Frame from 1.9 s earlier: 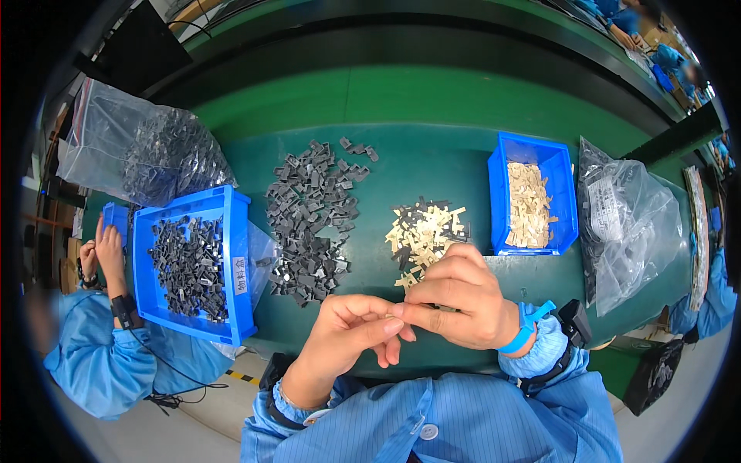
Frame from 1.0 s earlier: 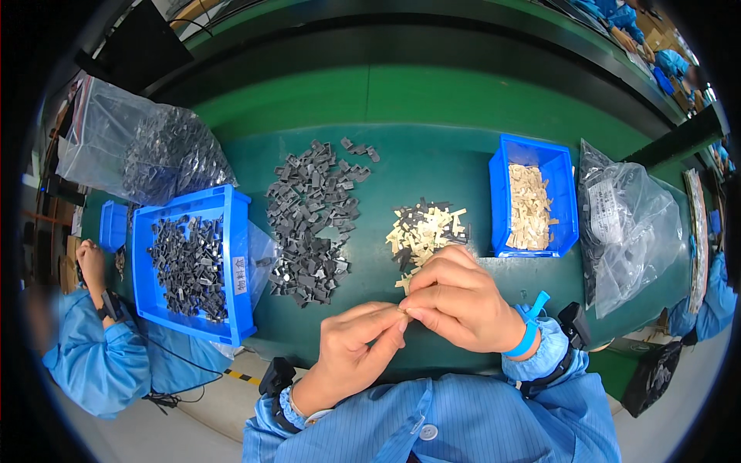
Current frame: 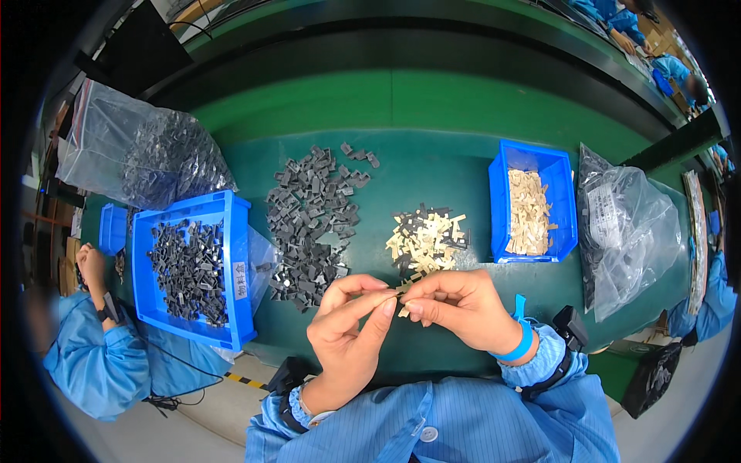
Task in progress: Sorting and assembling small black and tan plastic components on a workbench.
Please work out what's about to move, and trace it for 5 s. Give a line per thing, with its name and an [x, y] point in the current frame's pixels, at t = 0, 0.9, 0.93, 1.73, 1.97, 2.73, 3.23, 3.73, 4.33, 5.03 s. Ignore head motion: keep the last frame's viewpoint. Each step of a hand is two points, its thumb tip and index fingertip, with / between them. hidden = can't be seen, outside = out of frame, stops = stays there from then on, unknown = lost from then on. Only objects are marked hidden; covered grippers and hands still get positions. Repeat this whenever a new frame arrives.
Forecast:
flat black and tan adhesive piece: [399, 296] [377, 303] [380, 306] [413, 345] [409, 307] [412, 293] [415, 299] [412, 315] [415, 296] [416, 298]
small dark gray plastic housing: hidden hidden hidden hidden hidden [410, 302] [418, 308] [412, 324] [407, 306] [410, 309]
left hand: [392, 305]/[394, 292] [371, 317]/[366, 300] [374, 318]/[368, 303] [400, 357]/[415, 358] [392, 326]/[379, 299] [402, 304]/[406, 293] [405, 312]/[414, 278] [400, 330]/[415, 298] [404, 323]/[403, 294] [408, 326]/[408, 298]
right hand: [413, 304]/[405, 301] [559, 213]/[559, 211] [562, 211]/[563, 208] [428, 344]/[428, 334] [426, 305]/[431, 300] [411, 313]/[421, 286] [418, 320]/[420, 301] [418, 328]/[421, 299] [426, 303]/[427, 298] [422, 309]/[426, 301]

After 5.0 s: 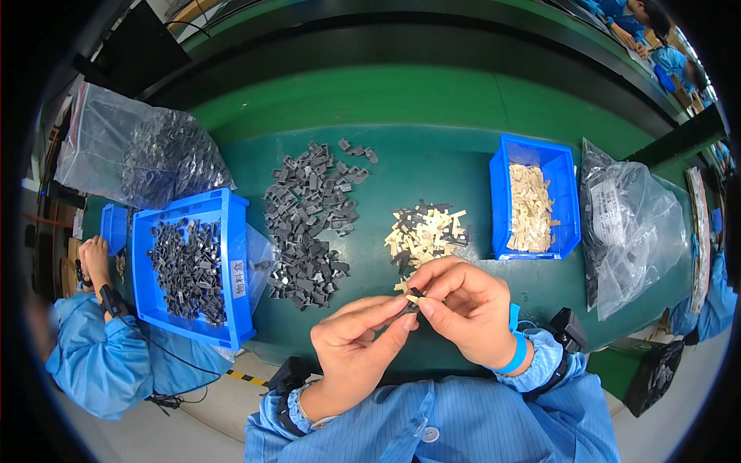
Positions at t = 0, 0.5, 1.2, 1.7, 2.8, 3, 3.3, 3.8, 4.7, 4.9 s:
flat black and tan adhesive piece: [415, 296] [417, 297] [415, 296] [414, 299] [389, 292] [400, 288] [416, 285] [429, 298] [417, 305] [418, 316]
small dark gray plastic housing: [409, 308] [409, 308] [409, 308] [408, 310] [384, 296] [396, 294] [409, 295] [423, 308] [415, 309] [416, 319]
right hand: [421, 308]/[425, 299] [421, 309]/[429, 302] [422, 307]/[428, 301] [422, 309]/[426, 304] [475, 280]/[477, 259] [564, 221]/[565, 216] [451, 295]/[458, 264] [435, 310]/[443, 311] [423, 304]/[429, 308] [413, 336]/[432, 317]

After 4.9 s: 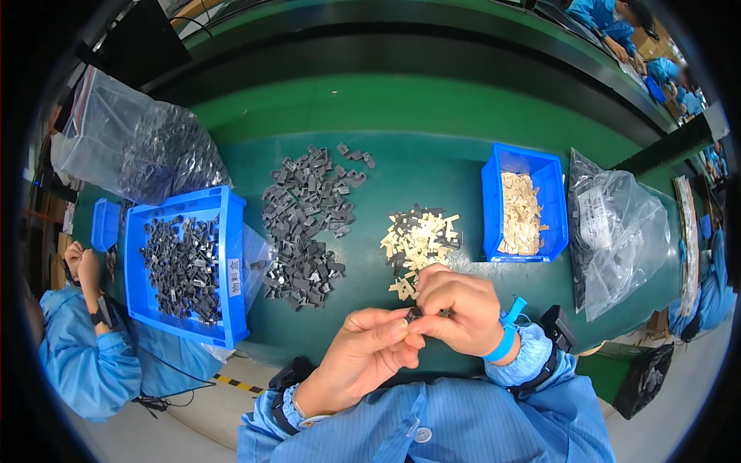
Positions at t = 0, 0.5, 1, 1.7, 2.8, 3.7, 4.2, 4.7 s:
flat black and tan adhesive piece: [415, 313] [171, 280] hidden hidden hidden hidden hidden hidden
small dark gray plastic housing: [412, 316] [170, 284] hidden hidden hidden hidden hidden hidden
flat black and tan adhesive piece: hidden hidden hidden hidden [404, 293] [404, 306] [391, 291] [387, 291]
left hand: [389, 325]/[407, 312] [173, 297]/[157, 274] [364, 304]/[362, 279] [372, 305]/[376, 285] [402, 301]/[403, 296] [396, 313]/[405, 305] [383, 302]/[398, 294] [377, 300]/[379, 288]
right hand: [410, 331]/[427, 314] [419, 276]/[414, 258] [407, 270]/[406, 261] [408, 278]/[406, 269] [419, 291]/[419, 287] [417, 298]/[414, 291] [404, 299]/[398, 294] [402, 304]/[394, 299]

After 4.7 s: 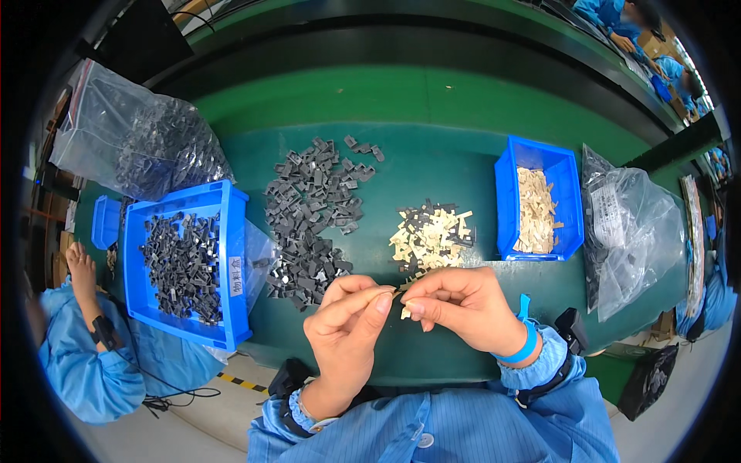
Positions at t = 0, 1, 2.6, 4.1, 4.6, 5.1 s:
flat black and tan adhesive piece: [398, 292] [387, 303] [417, 338] [426, 265] [431, 303] [417, 309]
small dark gray plastic housing: hidden hidden hidden [378, 274] [429, 308] [410, 322]
left hand: [388, 301]/[390, 289] [380, 312]/[373, 299] [406, 349]/[416, 346] [369, 282]/[364, 264] [411, 298]/[422, 288] [407, 334]/[417, 301]
right hand: [414, 306]/[405, 300] [567, 210]/[570, 207] [429, 332]/[436, 326] [434, 279]/[436, 272] [421, 317]/[433, 299] [417, 321]/[426, 285]

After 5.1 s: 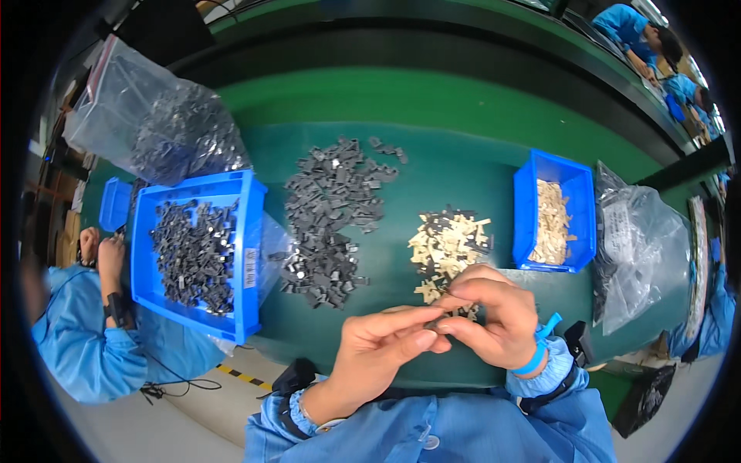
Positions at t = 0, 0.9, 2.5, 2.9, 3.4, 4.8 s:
flat black and tan adhesive piece: [441, 315] [441, 296] [441, 316] [439, 324] [191, 270] hidden
small dark gray plastic housing: [433, 326] [436, 311] [437, 320] [436, 327] [190, 274] hidden
left hand: [429, 338]/[441, 307] [431, 326]/[433, 300] [437, 330]/[448, 304] [418, 333]/[439, 318] [195, 286]/[179, 261] [403, 297]/[413, 298]
right hand: [439, 326]/[452, 291] [451, 306]/[452, 300] [445, 317]/[448, 318] [437, 335]/[458, 321] [455, 285]/[453, 273] [433, 299]/[433, 290]

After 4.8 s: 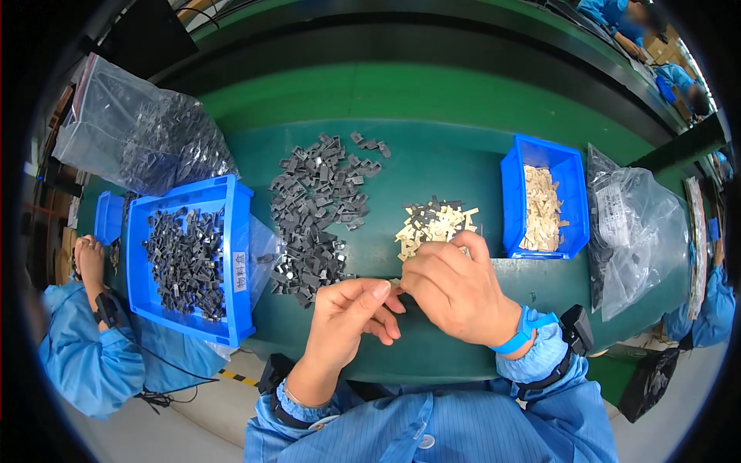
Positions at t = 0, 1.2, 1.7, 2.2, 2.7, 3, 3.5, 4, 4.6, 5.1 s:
flat black and tan adhesive piece: [396, 284] [389, 292] [401, 298] [407, 294] [378, 290] [395, 319] [422, 325] [434, 266] [426, 266] [428, 292]
small dark gray plastic housing: hidden hidden hidden hidden hidden hidden hidden hidden [363, 278] [420, 310]
left hand: [386, 290]/[397, 290] [387, 306]/[396, 299] [399, 306]/[402, 291] [402, 306]/[400, 290] [372, 302]/[380, 292] [396, 327]/[389, 324] [415, 343]/[425, 344] [370, 304]/[353, 278] [363, 285]/[356, 272] [401, 304]/[426, 290]
right hand: [417, 290]/[416, 281] [426, 286]/[421, 282] [415, 304]/[412, 298] [412, 301]/[406, 294] [499, 243]/[498, 238] [580, 203]/[583, 201] [444, 321]/[443, 312] [446, 277]/[450, 275] [439, 281]/[443, 268] [425, 316]/[432, 286]

